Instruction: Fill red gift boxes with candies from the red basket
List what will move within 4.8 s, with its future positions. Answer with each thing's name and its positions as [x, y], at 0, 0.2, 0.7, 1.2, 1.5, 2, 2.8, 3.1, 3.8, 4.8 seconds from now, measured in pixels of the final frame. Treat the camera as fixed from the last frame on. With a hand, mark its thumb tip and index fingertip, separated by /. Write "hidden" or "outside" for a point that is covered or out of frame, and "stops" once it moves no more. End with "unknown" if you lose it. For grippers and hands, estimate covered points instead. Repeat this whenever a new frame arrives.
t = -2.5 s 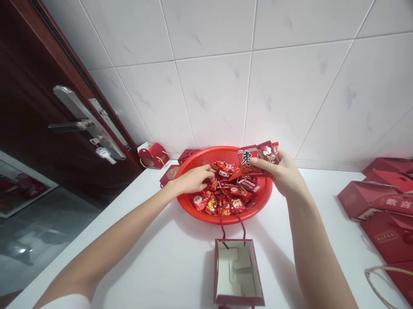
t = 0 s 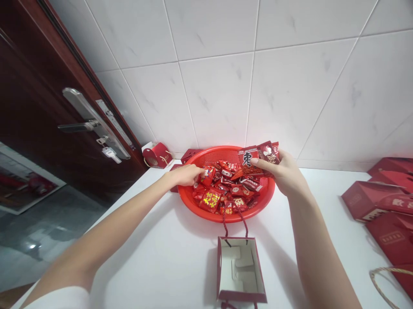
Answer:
left hand: [192, 182]/[200, 184] [193, 184]/[202, 185] [199, 172]/[198, 176] [215, 160]/[215, 165] [215, 171]/[220, 170] [212, 205]/[224, 193] [217, 201]/[219, 193] [211, 188]/[215, 185] [218, 203]/[226, 180] [220, 203]/[227, 191]

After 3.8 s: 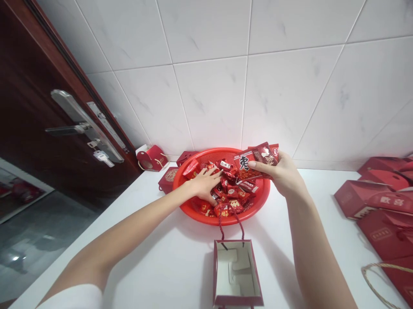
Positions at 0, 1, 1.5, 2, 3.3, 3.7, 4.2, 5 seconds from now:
bunch of red candy packets: [257, 160] [260, 159] [261, 159] [263, 158] [263, 159] [257, 161] [258, 195] [235, 261]
red gift box with cord handles and folding top: [237, 272] [237, 272] [237, 272] [237, 272] [237, 272] [237, 272] [237, 272] [236, 284]
small red and gold wrapped candy: hidden hidden hidden [223, 179] [213, 171] [211, 170] [223, 220] hidden
left hand: [214, 205]/[222, 182] [216, 206]/[223, 194] [218, 201]/[226, 191] [225, 191]/[226, 189] [224, 166]/[227, 168] [220, 154]/[227, 167] [221, 231]/[237, 224] [215, 294]/[217, 267]
right hand: [248, 162]/[248, 151] [252, 160]/[252, 151] [252, 160]/[253, 151] [254, 159]/[255, 152] [255, 159]/[255, 152] [248, 162]/[248, 152] [254, 205]/[245, 180] [232, 270]/[240, 260]

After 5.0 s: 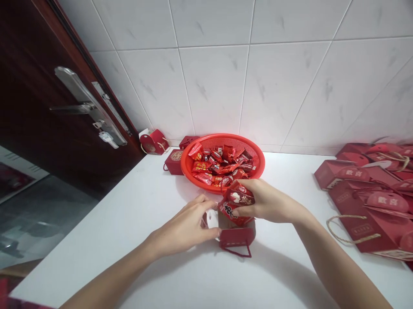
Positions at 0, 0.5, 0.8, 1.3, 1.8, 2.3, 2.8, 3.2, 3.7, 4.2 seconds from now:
bunch of red candy packets: [236, 203] [237, 224] [235, 223] [234, 223] [236, 231] [237, 226] [237, 226] hidden hidden hidden
left hand: [220, 230]/[220, 218] [224, 237]/[224, 219] [223, 245]/[231, 221] [221, 246]/[228, 224] [220, 244]/[230, 216] [231, 237]/[232, 203] [217, 226]/[234, 222] [236, 237]/[235, 223] [240, 226]/[236, 207] [234, 220]/[227, 202]
right hand: [234, 212]/[239, 205] [243, 238]/[237, 232] [241, 225]/[234, 221] [234, 212]/[237, 211] [234, 221]/[232, 224] [248, 216]/[241, 211] [259, 216]/[249, 216] [259, 217]/[254, 209] [249, 228]/[243, 223] [256, 232]/[258, 227]

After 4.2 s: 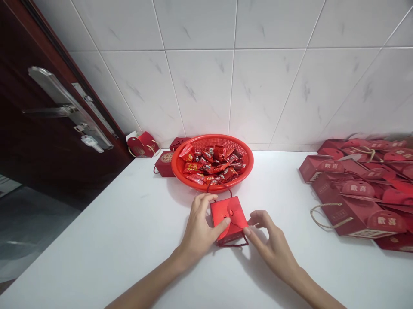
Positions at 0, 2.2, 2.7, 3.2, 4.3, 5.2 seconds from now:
dark red gift box with round gold emblem: [164, 164] [164, 164] [164, 164] [164, 164] [155, 187] [194, 222]
left hand: [225, 216]/[219, 200] [203, 192]/[203, 184] [161, 162]/[162, 161] [167, 152]/[164, 150] [155, 190]/[153, 179] [190, 204]/[188, 224]

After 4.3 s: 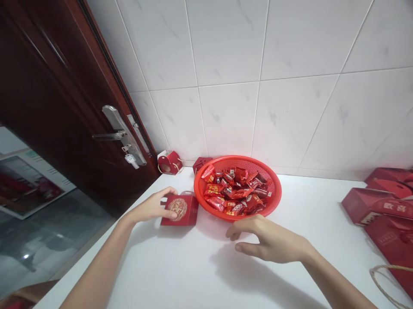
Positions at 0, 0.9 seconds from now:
dark red gift box with round gold emblem: [179, 210] [218, 266]
left hand: [179, 213]/[177, 200] [213, 238]/[210, 260]
right hand: [237, 250]/[227, 244] [220, 257]/[225, 255]

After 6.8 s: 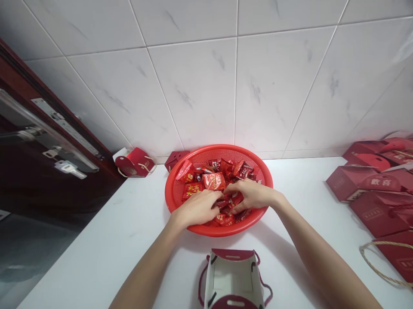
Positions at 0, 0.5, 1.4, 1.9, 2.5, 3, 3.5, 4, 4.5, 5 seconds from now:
left hand: [216, 207]/[222, 205] [208, 185]/[212, 184] [223, 224]/[235, 209] [221, 224]/[222, 222] [217, 205]/[222, 207] [196, 179]/[198, 179] [218, 218]/[225, 221] [221, 226]/[223, 209] [226, 224]/[237, 203] [216, 218]/[210, 211]
right hand: [233, 212]/[226, 200] [231, 200]/[229, 200] [241, 212]/[239, 200] [240, 207]/[232, 200] [244, 198]/[232, 193] [238, 173]/[237, 158] [232, 210]/[225, 211] [234, 219]/[228, 213] [247, 195]/[246, 195] [248, 196]/[247, 194]

